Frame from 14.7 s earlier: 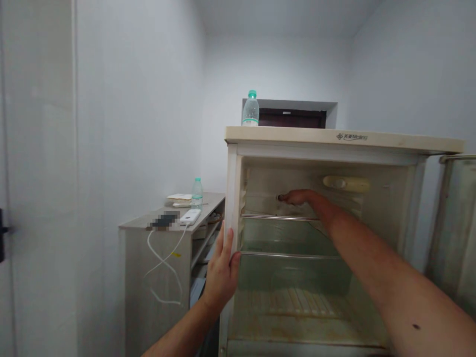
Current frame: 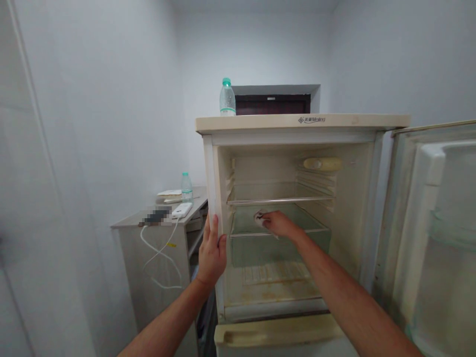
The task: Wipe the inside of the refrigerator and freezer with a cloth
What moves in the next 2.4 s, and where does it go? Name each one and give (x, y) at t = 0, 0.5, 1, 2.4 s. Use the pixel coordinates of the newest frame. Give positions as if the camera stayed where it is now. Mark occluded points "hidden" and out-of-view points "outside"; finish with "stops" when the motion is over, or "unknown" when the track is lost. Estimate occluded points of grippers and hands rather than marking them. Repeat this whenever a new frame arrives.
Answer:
small whitish cleaning cloth: (261, 220) (266, 223) (271, 225) (290, 222)

